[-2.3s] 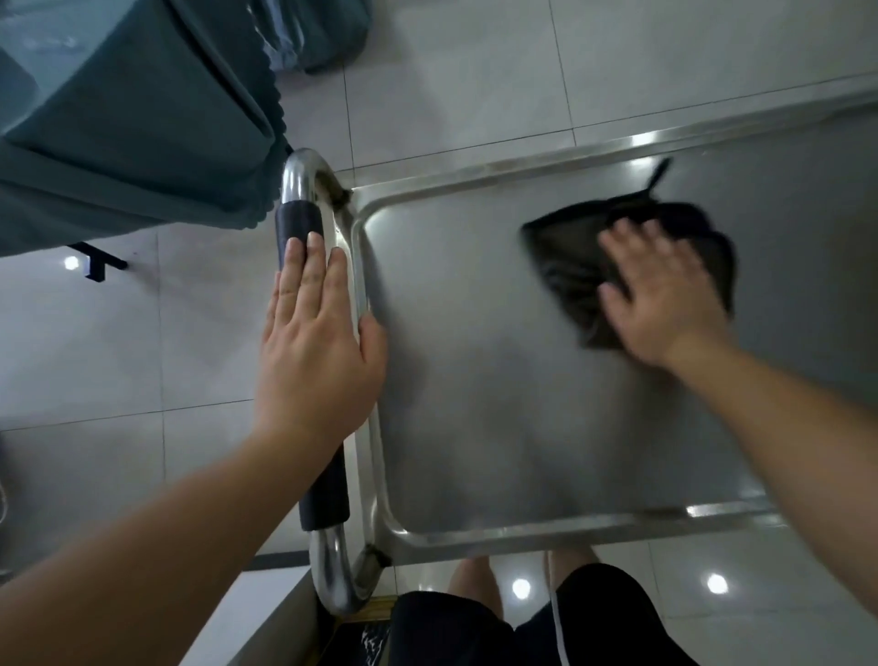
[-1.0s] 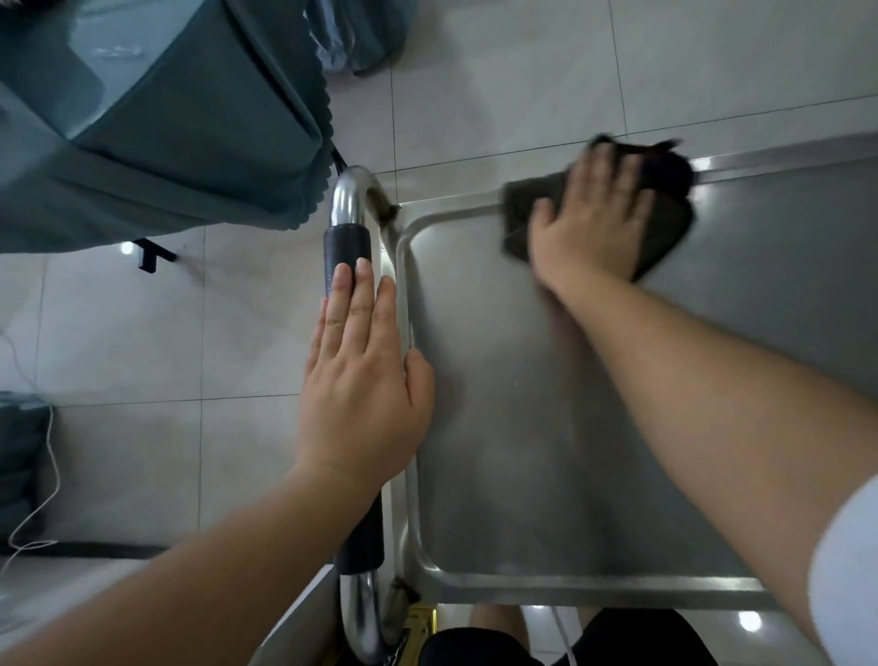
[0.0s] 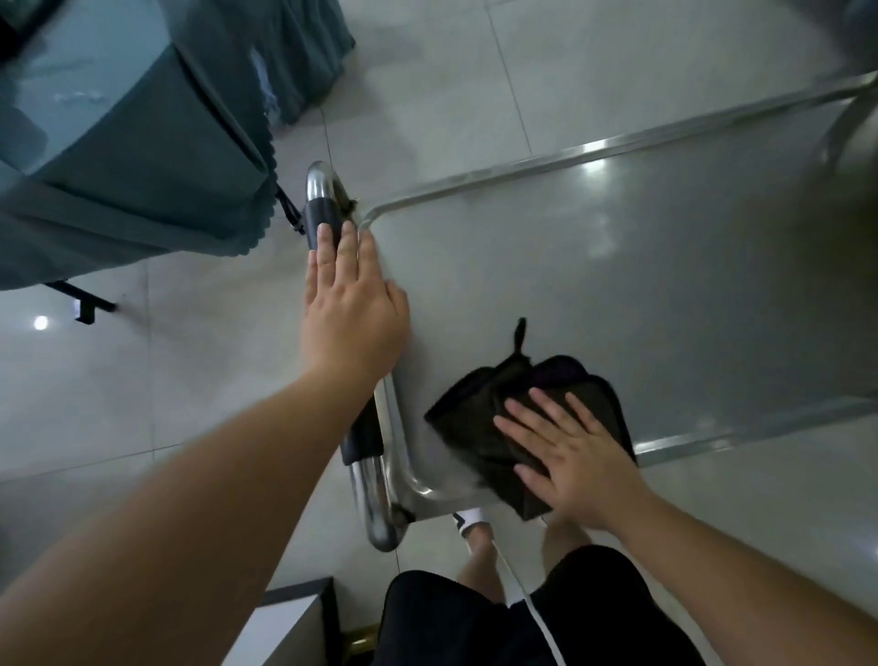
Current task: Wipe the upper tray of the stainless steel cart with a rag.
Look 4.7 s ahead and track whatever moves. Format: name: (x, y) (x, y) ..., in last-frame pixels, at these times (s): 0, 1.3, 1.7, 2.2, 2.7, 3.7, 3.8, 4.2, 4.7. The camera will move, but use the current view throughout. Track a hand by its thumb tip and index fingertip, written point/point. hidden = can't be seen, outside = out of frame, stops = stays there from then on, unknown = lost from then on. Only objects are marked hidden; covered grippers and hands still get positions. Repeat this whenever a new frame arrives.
dark cleaning rag: (532, 426) (773, 347) outside (797, 301) (826, 192) (872, 104) (859, 109) (571, 186) (865, 108)
left hand: (385, 275)/(356, 225) (662, 316)/(627, 286) (654, 290)/(615, 261) (613, 293)/(576, 265) stops
right hand: (521, 468)/(504, 417) (758, 376)/(741, 324) outside (760, 322)/(786, 277) (808, 217)/(796, 171) (832, 107)/(855, 70) (820, 107)/(851, 71) (569, 215)/(541, 178) (828, 116)/(832, 76)

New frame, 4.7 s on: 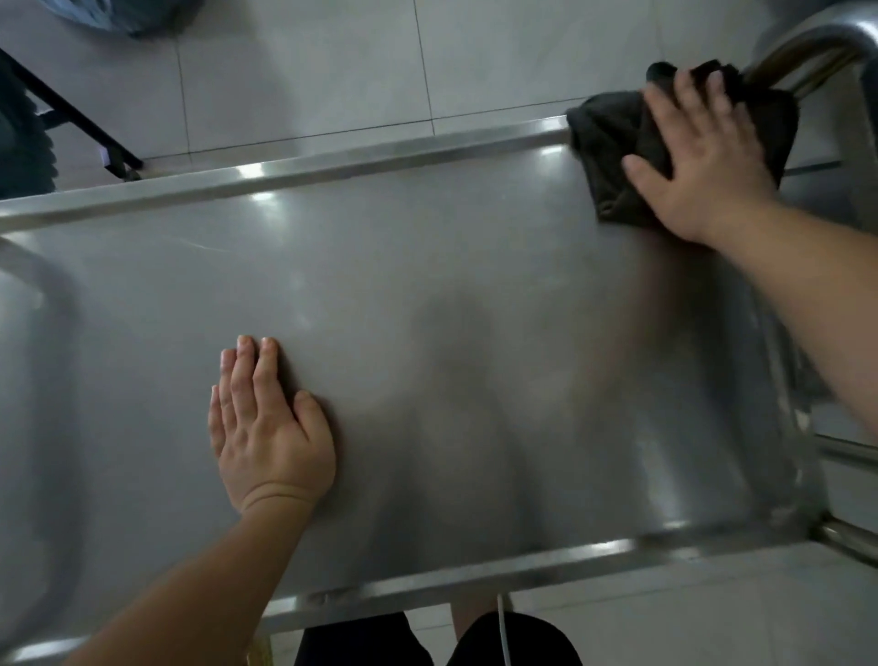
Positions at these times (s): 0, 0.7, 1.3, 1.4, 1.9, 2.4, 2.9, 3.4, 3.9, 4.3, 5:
dark cleaning rag: (679, 148) (684, 434) (559, 201) (564, 310) (475, 316) (416, 310) (399, 504) (314, 215) (301, 509) (286, 625) outside
left hand: (297, 395)/(259, 343) (298, 396)/(258, 343) (298, 398)/(257, 344) (299, 397)/(258, 344) (300, 395)/(257, 345) (298, 395)/(259, 342) (170, 447)/(146, 386) (155, 474)/(130, 413) (154, 475)/(132, 412) (131, 505)/(121, 443) outside
right hand: (628, 154)/(653, 89) (650, 464)/(662, 399) (526, 231)/(533, 176) (529, 336)/(529, 280) (442, 354)/(449, 287) (377, 347)/(392, 282) (359, 545)/(370, 465) (268, 223)/(281, 171) (269, 528)/(270, 477) (251, 646)/(264, 609) outside

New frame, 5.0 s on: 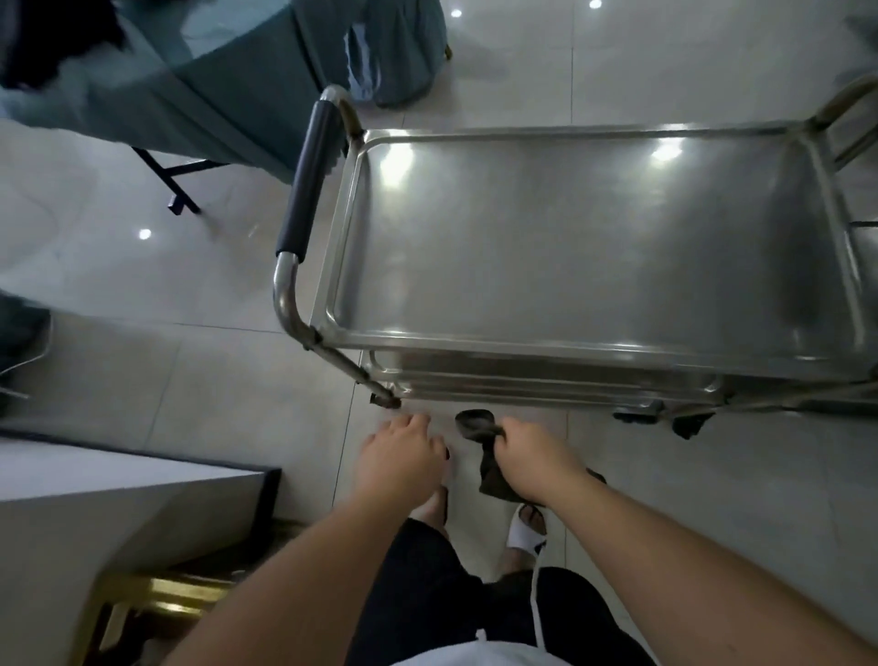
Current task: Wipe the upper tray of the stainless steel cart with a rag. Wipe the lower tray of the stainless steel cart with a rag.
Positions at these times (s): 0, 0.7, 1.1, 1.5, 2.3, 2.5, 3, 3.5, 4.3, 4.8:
dark cleaning rag: (497, 456) (426, 452) (417, 399) (384, 350) (498, 341) (518, 337) (388, 332) (445, 314) (413, 366) (477, 366)
left hand: (435, 435)/(429, 422) (333, 439)/(331, 427) (357, 400)/(339, 390) (357, 352)/(358, 356) (351, 349)/(346, 360) (351, 351)/(344, 364) (353, 354)/(349, 367) (351, 355)/(343, 365) (351, 360)/(353, 363) (379, 396)/(370, 389)
right hand: (501, 431)/(504, 444) (432, 431)/(437, 439) (419, 384)/(425, 383) (387, 342)/(392, 332) (485, 338)/(494, 320) (501, 332)/(521, 320) (362, 331)/(358, 311) (419, 313)/(432, 296) (392, 373)/(391, 349) (453, 367)/(458, 343)

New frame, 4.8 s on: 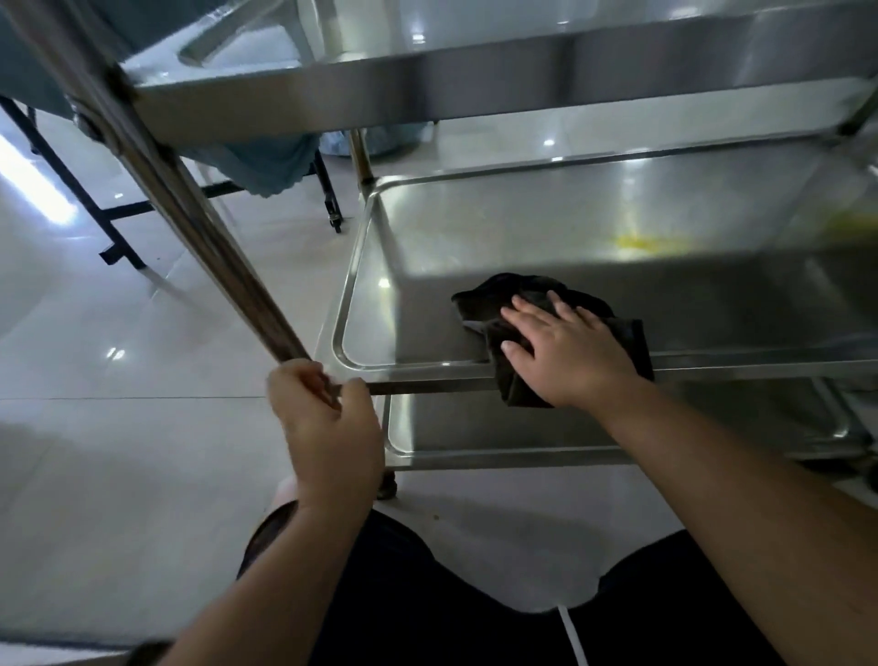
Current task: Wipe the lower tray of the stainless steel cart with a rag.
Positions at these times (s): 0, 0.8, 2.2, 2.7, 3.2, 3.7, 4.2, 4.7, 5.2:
dark cleaning rag: (551, 336) (725, 323) outside (780, 326) outside (587, 346) (790, 306) (531, 294) (611, 321)
left hand: (348, 386)/(325, 367) (655, 283)/(642, 275) (652, 310)/(649, 312) (654, 311)/(648, 315) (658, 311)/(639, 302) (448, 316)/(439, 305) (408, 331)/(389, 304) stops
right hand: (505, 337)/(504, 306) (666, 320)/(666, 283) outside (741, 341)/(723, 312) (867, 313)/outside (533, 382)/(543, 323) (716, 286)/(747, 272) (500, 321)/(489, 287) (542, 320)/(564, 296)

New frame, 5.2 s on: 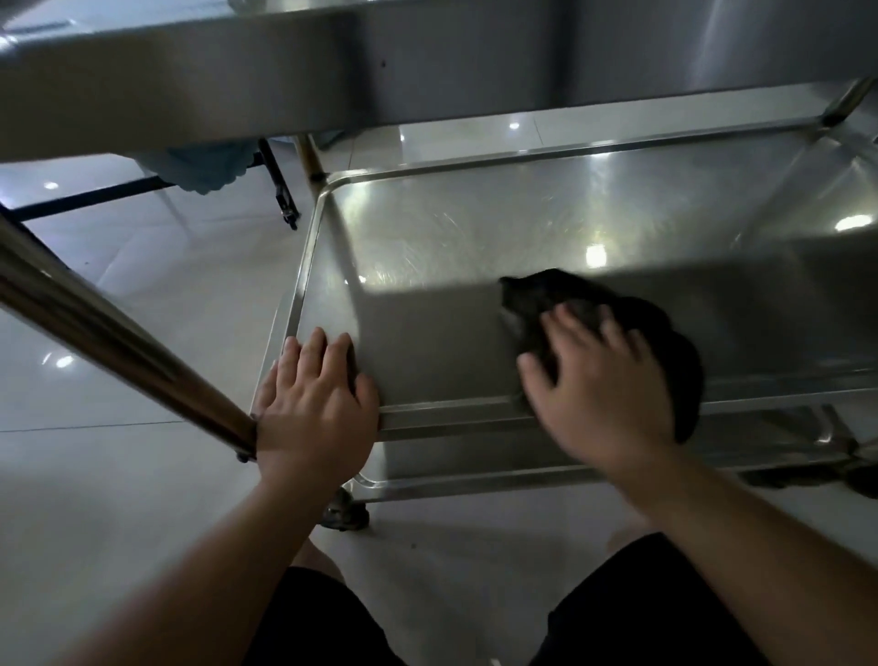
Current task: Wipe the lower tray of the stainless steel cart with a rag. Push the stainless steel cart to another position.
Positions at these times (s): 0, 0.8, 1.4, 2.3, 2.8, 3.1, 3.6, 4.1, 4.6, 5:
dark cleaning rag: (604, 350) (454, 386) (246, 565) hidden outside outside outside outside outside outside
right hand: (525, 352)/(547, 318) (417, 430)/(402, 410) (309, 590)/(267, 594) unknown

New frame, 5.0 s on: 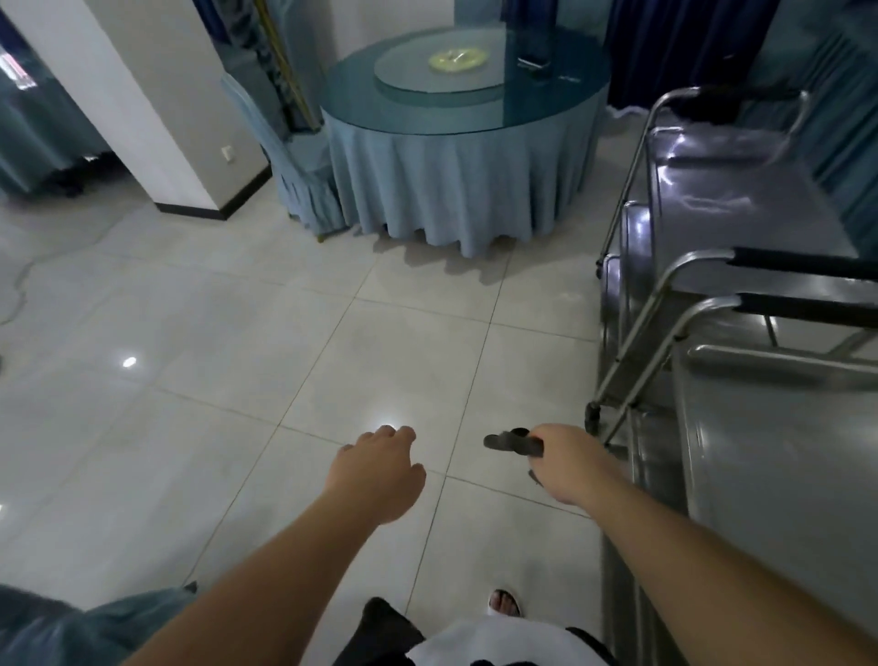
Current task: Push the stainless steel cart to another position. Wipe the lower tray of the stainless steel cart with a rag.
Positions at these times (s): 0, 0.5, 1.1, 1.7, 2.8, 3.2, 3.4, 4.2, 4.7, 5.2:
dark cleaning rag: (521, 444) (571, 370) (613, 394) (616, 409) (675, 411) (658, 436) (680, 501) (677, 479) (742, 459) (657, 433)
left hand: (416, 460)/(411, 436) (484, 345)/(486, 334) (568, 329)/(581, 326) (593, 331)/(608, 338) (658, 388)/(658, 386) (658, 387)/(657, 389) (663, 386)/(650, 389) stops
right hand: (544, 454)/(533, 460) (576, 376)/(573, 376) (609, 408)/(606, 398) (606, 414)/(604, 410) (663, 421)/(679, 418) (654, 415)/(672, 415) (678, 484)/(705, 494) (667, 462)/(693, 466) (732, 435)/(761, 443) (645, 414)/(663, 405)

